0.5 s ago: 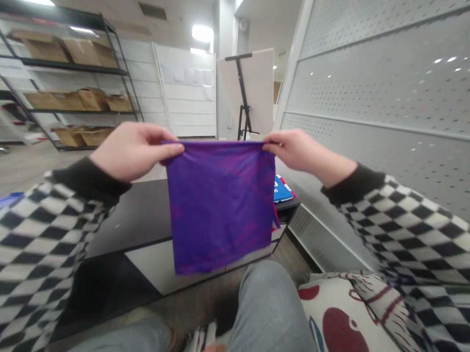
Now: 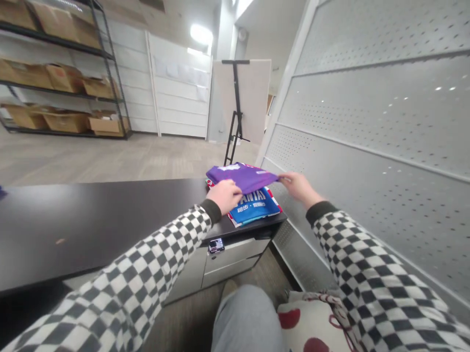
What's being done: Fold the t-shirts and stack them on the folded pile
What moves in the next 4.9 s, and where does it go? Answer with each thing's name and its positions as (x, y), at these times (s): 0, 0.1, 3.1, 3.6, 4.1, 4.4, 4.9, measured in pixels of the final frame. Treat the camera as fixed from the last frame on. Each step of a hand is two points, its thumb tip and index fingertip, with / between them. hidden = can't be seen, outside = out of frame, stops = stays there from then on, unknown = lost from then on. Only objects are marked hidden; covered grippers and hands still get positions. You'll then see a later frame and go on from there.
purple sleeveless shirt: (244, 178) (243, 189) (246, 193) stops
royal blue printed t-shirt: hidden hidden (12, 116) (106, 200) (118, 199) (135, 212) (127, 272)
left hand: (240, 194)/(240, 196) (240, 208)/(241, 211) outside (121, 217)/(117, 203) (106, 175)/(99, 176) (140, 219)/(131, 215) (132, 273)/(126, 294)
right hand: (279, 179)/(275, 179) (277, 194)/(272, 194) unknown

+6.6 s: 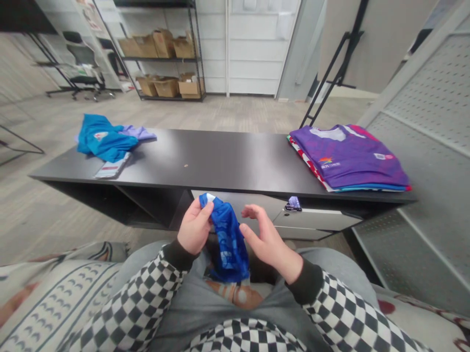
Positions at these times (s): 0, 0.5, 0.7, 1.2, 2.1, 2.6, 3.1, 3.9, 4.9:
royal blue printed t-shirt: (226, 240) (240, 233) (240, 240) (259, 256) (231, 230) (220, 226) (218, 179) (211, 175) (213, 174)
left hand: (215, 203)/(217, 204) (240, 237)/(246, 213) (242, 248)/(249, 222) (241, 257)/(246, 252) (190, 212)/(182, 216) (150, 208)/(161, 197) (156, 107)/(146, 113) (198, 156)/(193, 147) (200, 151)/(197, 143)
right hand: (238, 228)/(240, 207) (246, 222)/(250, 226) (238, 231)/(246, 223) (264, 231)/(263, 234) (283, 203)/(284, 209) (284, 233)/(291, 237) (278, 137)/(285, 138) (254, 161)/(252, 151) (270, 155)/(277, 153)

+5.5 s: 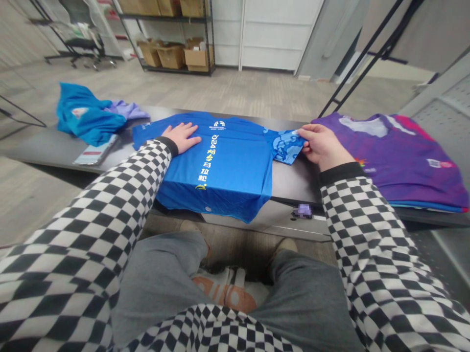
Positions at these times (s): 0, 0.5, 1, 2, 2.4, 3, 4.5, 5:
royal blue printed t-shirt: (215, 164) (215, 164) (218, 165) (199, 149) (201, 148) (202, 149) (213, 163) (214, 164)
left hand: (200, 137)/(197, 126) (200, 138)/(197, 127) (229, 127)/(218, 120) (284, 145)/(279, 131) (287, 143)/(281, 128) (276, 124)/(274, 115) (183, 136)/(176, 130) (187, 125)/(171, 123)
right hand: (294, 132)/(303, 128) (274, 153)/(270, 146) (279, 147)/(278, 143) (283, 150)/(284, 146) (289, 146)/(290, 144) (286, 151)/(289, 147) (286, 150)/(283, 146) (291, 150)/(286, 146)

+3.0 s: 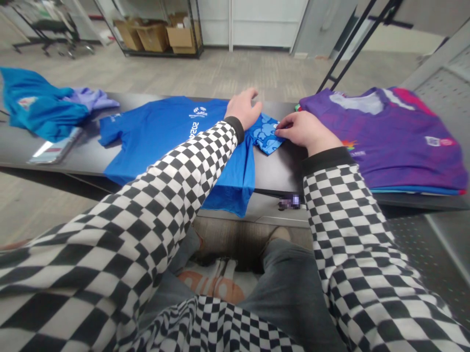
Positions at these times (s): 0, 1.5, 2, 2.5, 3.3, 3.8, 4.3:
royal blue printed t-shirt: (180, 139) (194, 154) (195, 154) (194, 153) (200, 154) (192, 154) (187, 161)
left hand: (260, 106)/(259, 96) (156, 125)/(150, 118) (161, 112)/(145, 112) (168, 110)/(157, 105) (204, 118)/(201, 106) (105, 191)/(106, 187) (122, 168)/(125, 180)
right hand: (272, 136)/(276, 131) (272, 135)/(269, 130) (278, 134)/(272, 130) (276, 133)/(272, 127) (273, 129)/(270, 121) (286, 121)/(276, 117) (234, 194)/(241, 192)

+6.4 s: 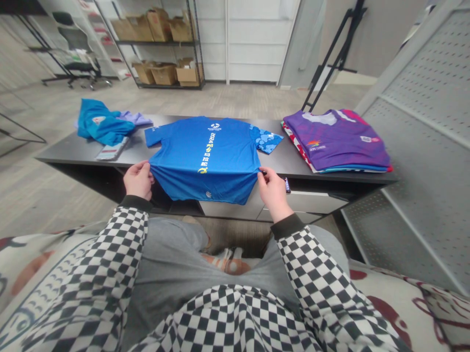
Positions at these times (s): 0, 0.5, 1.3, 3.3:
left hand: (150, 164)/(149, 163) (146, 163)/(145, 162) (142, 163)/(140, 163) (235, 132)/(232, 127)

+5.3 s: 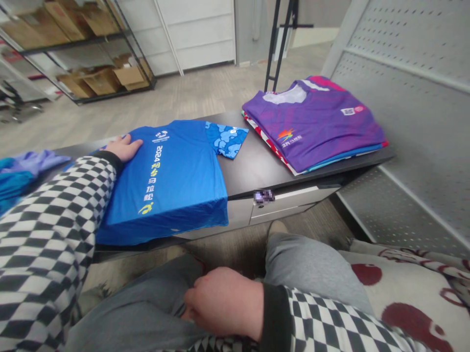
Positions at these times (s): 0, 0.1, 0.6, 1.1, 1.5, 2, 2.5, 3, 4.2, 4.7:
royal blue printed t-shirt: hidden (166, 179) (165, 181) (166, 180) (152, 182) (152, 182) (152, 182) (152, 182) (156, 182) (158, 182)
right hand: (190, 315)/(199, 311) (191, 313)/(200, 309) (192, 313)/(200, 308) (194, 304)/(201, 299) (199, 305)/(203, 296) (210, 255)/(214, 243) (210, 286)/(217, 278) (236, 126)/(241, 131) (240, 133)/(249, 136) (239, 132)/(245, 135)

